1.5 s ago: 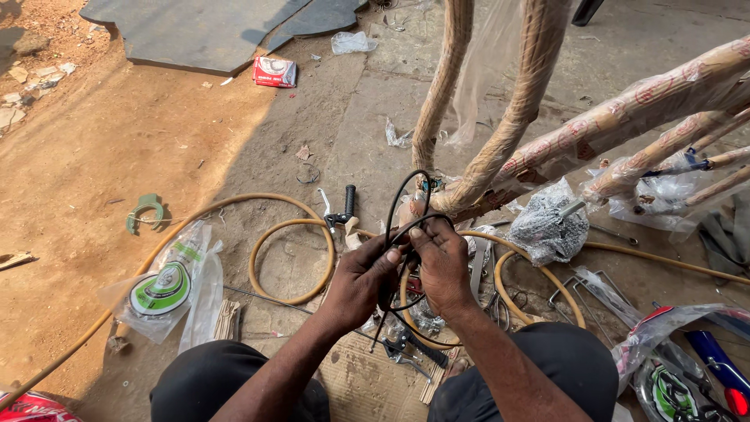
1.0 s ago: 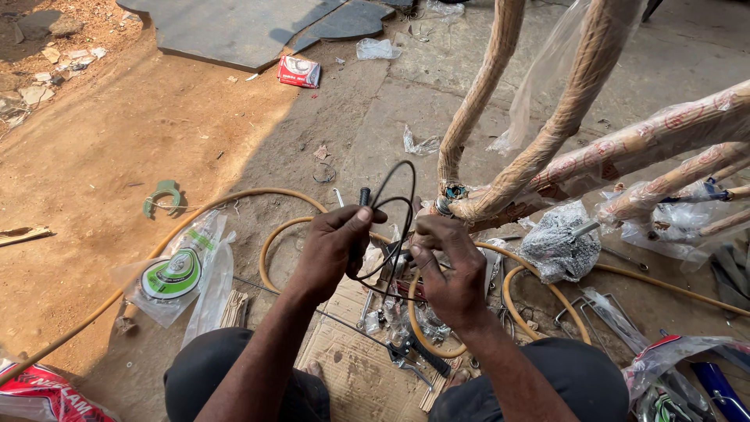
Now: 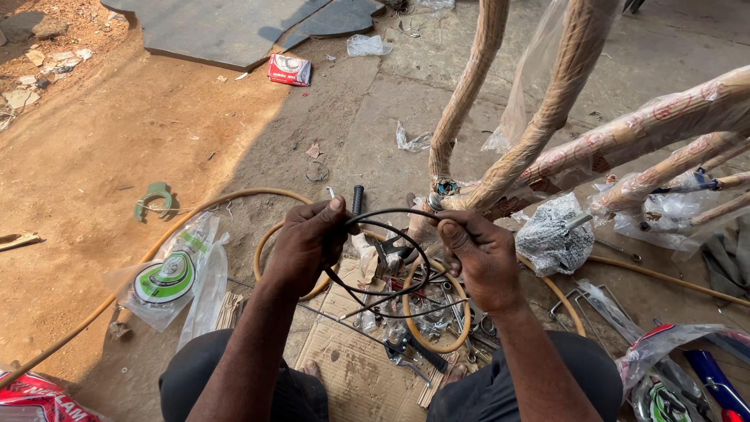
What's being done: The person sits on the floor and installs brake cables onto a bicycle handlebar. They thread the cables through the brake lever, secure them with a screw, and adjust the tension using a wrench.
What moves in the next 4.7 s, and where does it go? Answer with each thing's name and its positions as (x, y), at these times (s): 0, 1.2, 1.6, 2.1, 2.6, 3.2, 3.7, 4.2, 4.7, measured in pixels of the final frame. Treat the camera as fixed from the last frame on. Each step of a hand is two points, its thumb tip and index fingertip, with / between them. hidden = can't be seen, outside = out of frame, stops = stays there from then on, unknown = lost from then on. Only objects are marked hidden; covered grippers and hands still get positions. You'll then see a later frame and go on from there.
black brake cable: (387, 252) (384, 252) (380, 248) (402, 252) (399, 250) (431, 291) (423, 231) (443, 268) (444, 242)
left hand: (354, 211)/(365, 238) (358, 207)/(359, 208) (361, 198)/(366, 197) (368, 199)/(386, 209) (391, 221)/(388, 209) (420, 260)/(419, 233) (336, 185)/(328, 206) (352, 232)/(364, 229) (414, 288)/(421, 281)
right hand: (451, 225)/(441, 216) (456, 264)/(449, 248) (421, 252)/(415, 238) (453, 229)/(448, 212) (417, 263)/(410, 254) (404, 263)/(400, 246) (535, 229)/(511, 219) (522, 289)/(515, 276) (445, 233)/(441, 206)

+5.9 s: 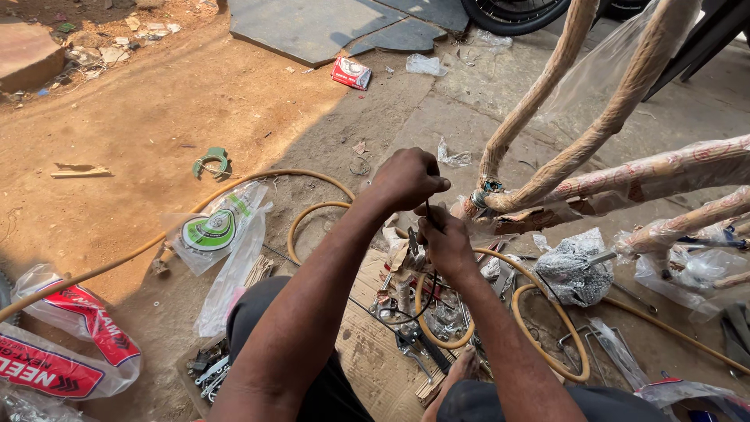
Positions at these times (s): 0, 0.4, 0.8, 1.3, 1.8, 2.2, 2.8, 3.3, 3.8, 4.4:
black brake cable: (428, 275) (396, 286) (417, 312) (397, 329) (361, 343) (378, 342) (392, 339) (398, 334) (400, 336) (419, 337)
left hand: (437, 184)/(425, 183) (408, 196)/(407, 201) (393, 202)/(392, 211) (362, 186)/(362, 197) (370, 232)/(368, 238) (375, 221)/(372, 229) (369, 231)/(367, 228) (377, 214)/(375, 216) (379, 219)/(377, 223) (380, 219)/(378, 223)
right hand: (422, 217)/(416, 209) (401, 213)/(396, 211) (397, 217)/(395, 214) (364, 211)/(362, 211) (373, 248)/(373, 235) (387, 240)/(387, 234) (397, 241)/(396, 236) (388, 241)/(388, 239) (379, 245)/(380, 237) (385, 240)/(382, 238)

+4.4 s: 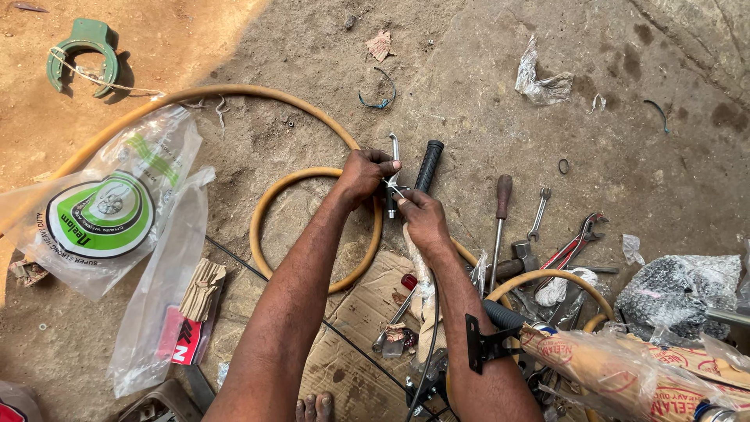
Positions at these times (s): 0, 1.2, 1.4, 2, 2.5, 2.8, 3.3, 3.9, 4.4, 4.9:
black brake cable: (431, 346) (416, 352) (433, 341) (366, 345) (369, 311) (380, 304) (388, 290) (370, 312) (367, 307) (365, 332)
left hand: (398, 164)/(394, 165) (391, 215)/(392, 210) (393, 219)/(395, 213) (395, 213)/(402, 219) (392, 212)/(397, 221) (390, 211)/(401, 213) (387, 212)/(399, 211) (393, 210)/(392, 213) (390, 211)/(393, 212) (397, 212)/(395, 215)
right hand: (403, 200)/(398, 193) (399, 208)/(400, 191) (398, 198)/(398, 189) (433, 199)/(423, 196) (423, 202)/(417, 198) (431, 199)/(424, 196) (428, 201)/(423, 199) (408, 213)/(408, 210) (405, 214)/(411, 201) (420, 216)/(424, 208)

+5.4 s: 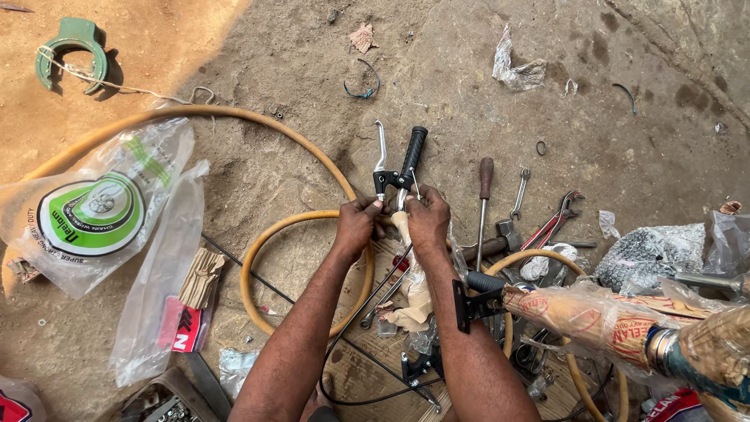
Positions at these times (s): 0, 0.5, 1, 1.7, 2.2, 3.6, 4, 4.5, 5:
black brake cable: (352, 322) (351, 313) (354, 303) (355, 303) (356, 303) (358, 315) (361, 310) (355, 302) (364, 302)
right hand: (410, 198)/(413, 187) (398, 200)/(403, 197) (402, 198)/(401, 191) (396, 203)/(397, 188) (397, 208)/(396, 187) (394, 211)/(392, 178) (390, 200)/(393, 178) (384, 200)/(388, 188) (384, 197)/(387, 190)

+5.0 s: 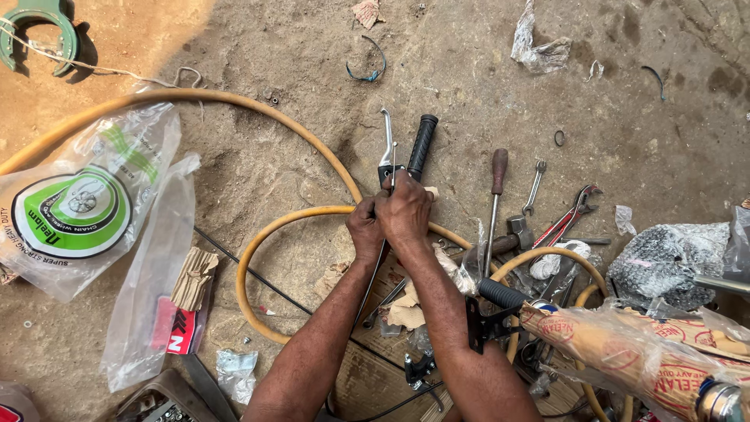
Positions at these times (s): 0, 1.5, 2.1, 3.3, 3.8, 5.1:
black brake cable: (366, 295) (326, 289) (336, 270) (381, 236) (361, 241) (371, 207)
right hand: (388, 186)/(391, 179) (388, 197)/(396, 196) (394, 196)/(404, 193) (386, 208)/(383, 204) (387, 186)/(375, 182) (385, 195)/(386, 189)

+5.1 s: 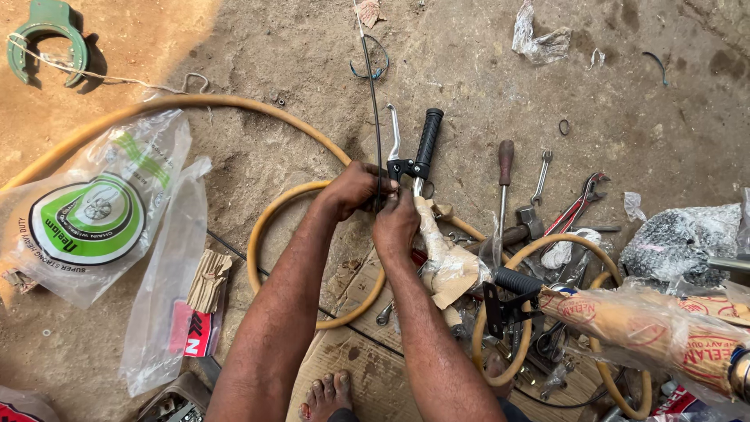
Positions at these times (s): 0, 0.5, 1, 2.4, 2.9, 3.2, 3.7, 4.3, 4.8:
black brake cable: (379, 205) (375, 248) (384, 219) (362, 235) (360, 237) (354, 235) (359, 305) (358, 347) (340, 330)
left hand: (398, 182)/(397, 183) (408, 188)/(390, 177) (407, 183)/(399, 180) (384, 189)/(382, 192) (384, 190)/(380, 192) (357, 175)/(362, 170) (367, 259)/(373, 262) (369, 177)/(368, 172) (382, 158)/(380, 156)
right hand: (391, 192)/(392, 187) (390, 205)/(391, 202) (396, 193)/(400, 187) (391, 188)/(385, 189) (390, 190)/(384, 190) (368, 235)/(357, 235) (378, 246)/(387, 230) (419, 177)/(427, 155) (416, 189)/(417, 172)

